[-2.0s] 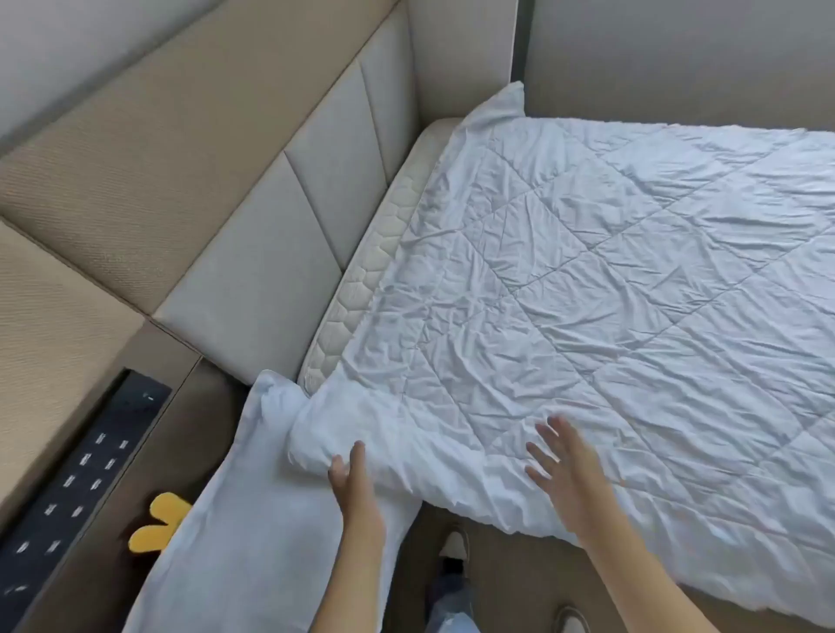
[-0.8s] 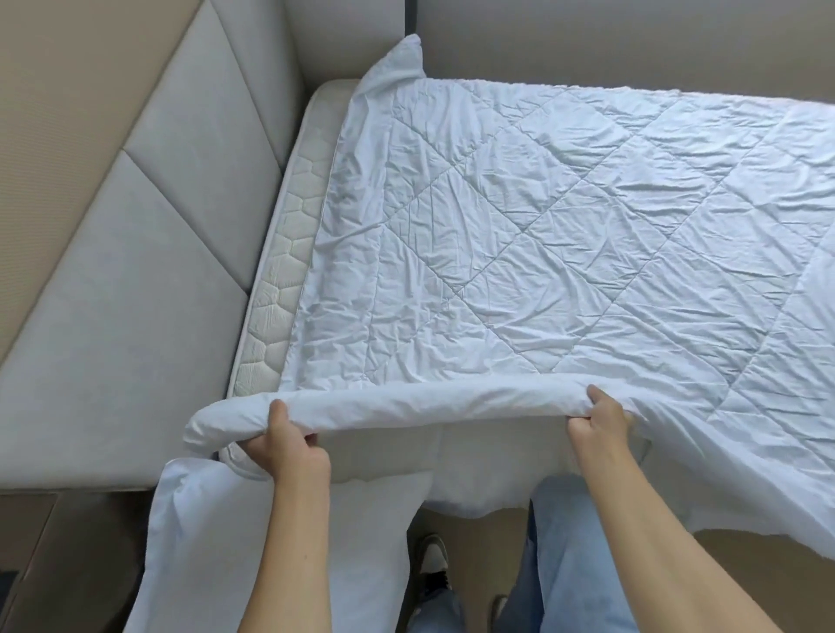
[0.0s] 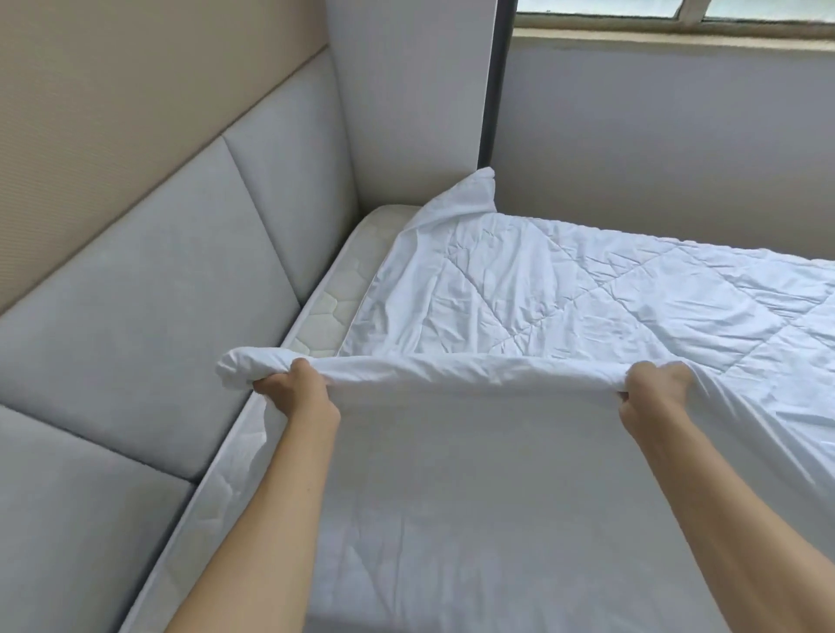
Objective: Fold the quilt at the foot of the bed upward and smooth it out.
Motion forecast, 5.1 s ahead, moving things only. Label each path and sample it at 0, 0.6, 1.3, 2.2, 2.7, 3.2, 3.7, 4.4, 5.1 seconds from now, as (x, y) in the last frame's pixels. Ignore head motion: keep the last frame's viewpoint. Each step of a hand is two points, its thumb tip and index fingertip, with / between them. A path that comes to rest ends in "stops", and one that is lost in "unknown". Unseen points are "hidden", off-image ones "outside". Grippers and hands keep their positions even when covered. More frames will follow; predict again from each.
white quilt: (561, 385) (520, 382) (563, 416) (675, 374) (675, 374) (675, 374) outside outside outside
left hand: (299, 367)/(265, 372) (419, 426)/(405, 395) (333, 550)/(323, 514) outside unknown
right hand: (632, 367)/(649, 371) (490, 422)/(500, 397) (626, 602)/(641, 585) outside unknown

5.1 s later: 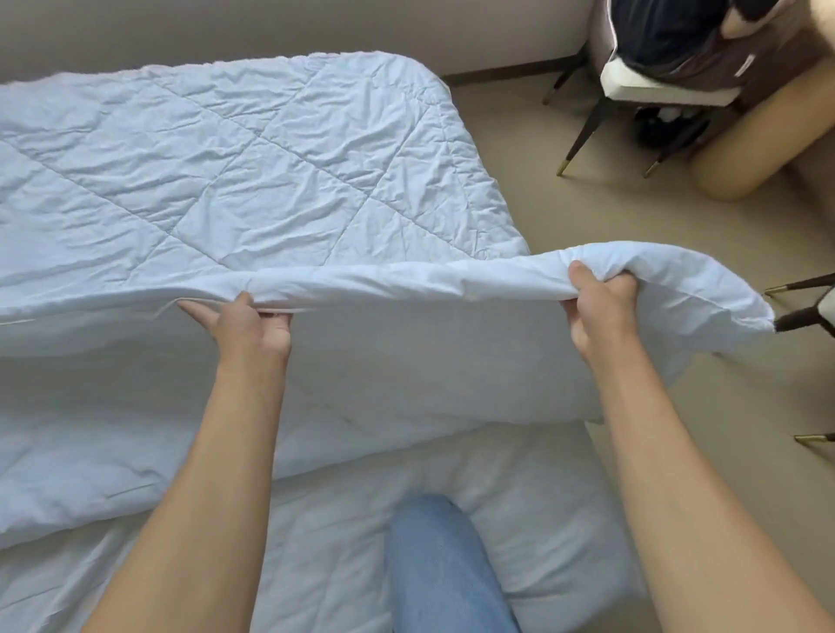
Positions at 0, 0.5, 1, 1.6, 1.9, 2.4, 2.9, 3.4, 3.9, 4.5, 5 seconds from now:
white quilt: (287, 274) (312, 236) (326, 251) (330, 295) (356, 303) (393, 294) (413, 251) (385, 242) (229, 342) stops
left hand: (262, 301)/(186, 305) (323, 259)/(307, 242) (373, 303)/(358, 279) (371, 416)/(352, 394) (416, 420)/(389, 389) (418, 409)/(384, 387) (535, 319)/(503, 304) (524, 322)/(495, 309) (488, 117)/(454, 113) outside outside
right hand: (568, 267)/(575, 255) (434, 222)/(443, 199) (423, 251)/(428, 227) (548, 375)/(556, 354) (508, 392)/(513, 361) (511, 388)/(513, 355) (577, 304)/(572, 282) (489, 223)/(470, 207) (482, 57)/(455, 59) outside outside

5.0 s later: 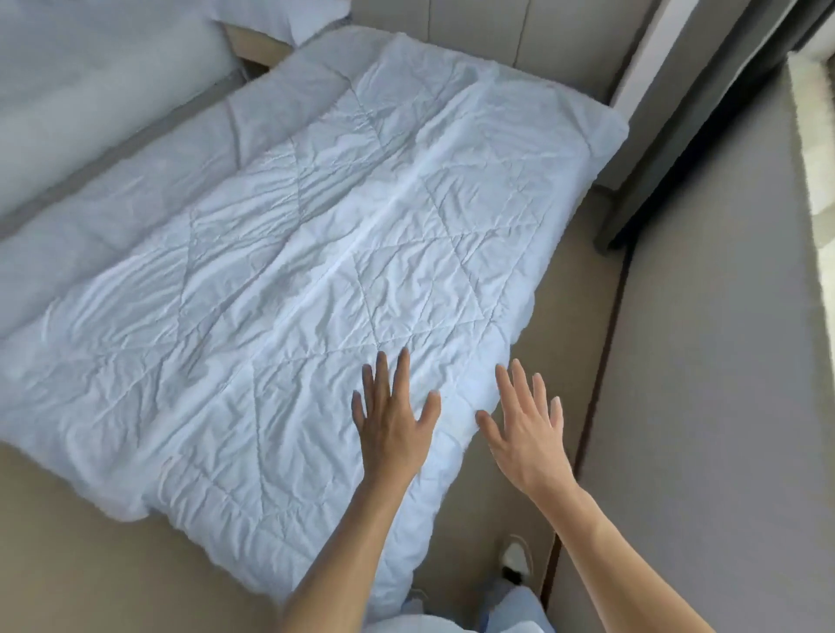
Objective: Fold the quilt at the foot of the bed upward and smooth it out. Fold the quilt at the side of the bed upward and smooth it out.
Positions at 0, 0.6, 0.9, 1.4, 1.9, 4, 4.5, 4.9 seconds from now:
white quilt: (339, 268) (339, 268) (339, 268) (313, 382) (310, 420) (214, 280) (170, 289) (183, 316)
left hand: (432, 392)/(401, 349) (349, 545)/(297, 555) (357, 587)/(334, 614) (350, 623)/(358, 601) (353, 630)/(355, 598) unknown
right hand: (481, 407)/(501, 364) (371, 486)/(353, 442) (376, 517)/(356, 477) (379, 520)/(363, 496) (396, 525)/(385, 519) (193, 223)/(200, 220) (133, 224)/(135, 221) (134, 281)/(122, 266)

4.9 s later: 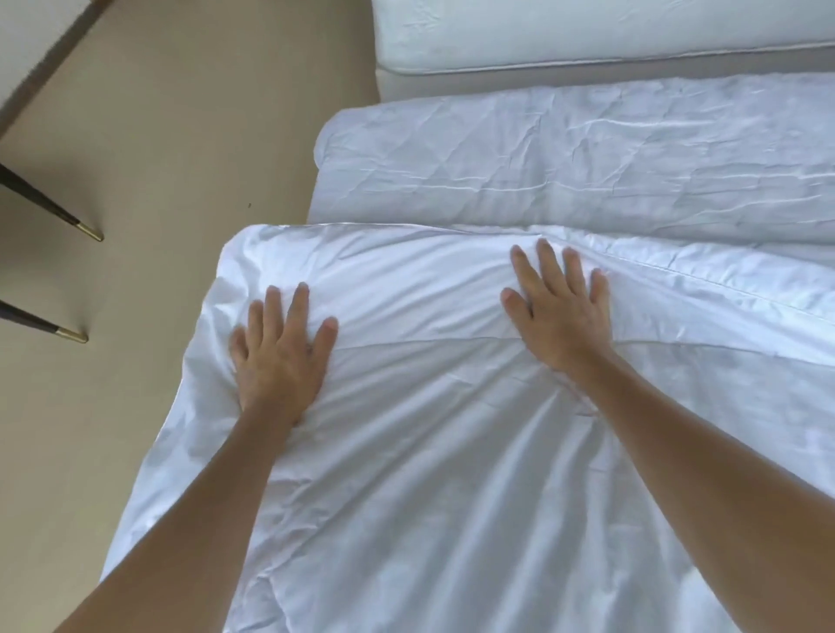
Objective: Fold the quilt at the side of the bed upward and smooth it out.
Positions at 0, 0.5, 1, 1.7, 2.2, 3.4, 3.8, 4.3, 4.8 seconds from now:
white quilt: (509, 418) (510, 483) (541, 525) outside outside outside outside outside hidden
left hand: (329, 323)/(300, 290) (234, 568)/(216, 496) outside/(233, 603) unknown
right hand: (512, 292)/(522, 251) (632, 548)/(648, 483) outside/(652, 632) unknown

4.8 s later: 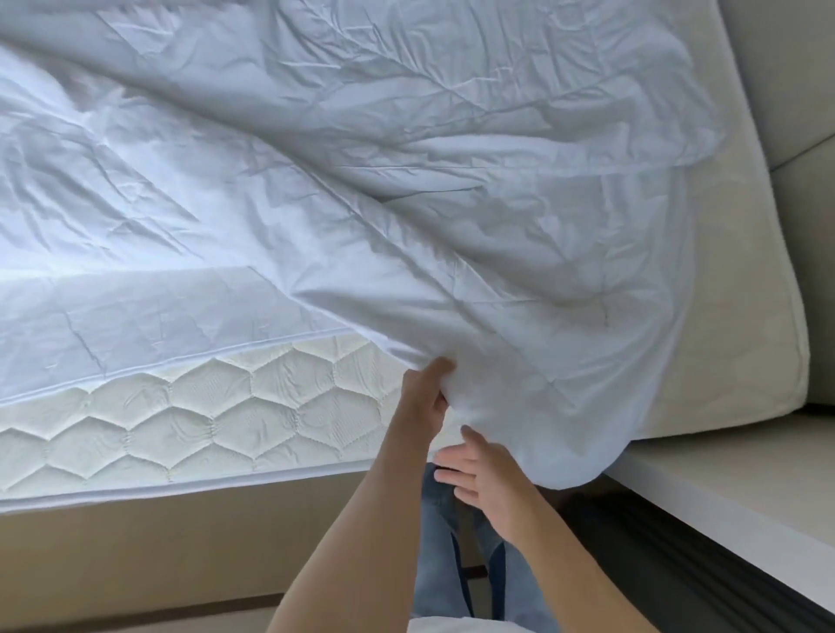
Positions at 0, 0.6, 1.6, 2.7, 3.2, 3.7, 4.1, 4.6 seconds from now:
white quilt: (378, 196) (405, 141) outside (315, 95) (265, 84) (216, 101) (240, 103) (316, 117)
left hand: (454, 368)/(455, 358) (471, 245)/(479, 240) outside (282, 33)/(264, 21) outside (177, 11)/outside (171, 27)/(145, 18) (297, 30)/(274, 15)
right hand: (462, 429)/(441, 447) (657, 311)/(631, 311) outside (494, 26)/outside (286, 28)/outside (300, 42)/(290, 16) stops

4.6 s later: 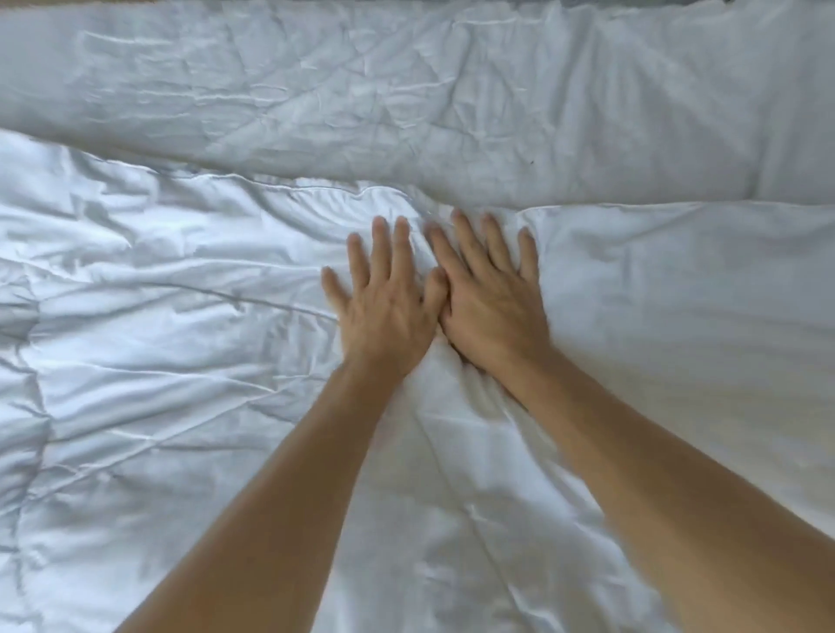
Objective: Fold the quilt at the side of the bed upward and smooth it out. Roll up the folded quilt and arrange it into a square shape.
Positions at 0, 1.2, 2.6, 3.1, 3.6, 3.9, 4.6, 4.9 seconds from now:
white quilt: (417, 418) outside outside hidden (183, 552) (173, 553) (224, 578) outside
left hand: (434, 269)/(404, 226) outside unknown
right hand: (437, 281)/(438, 233) outside unknown

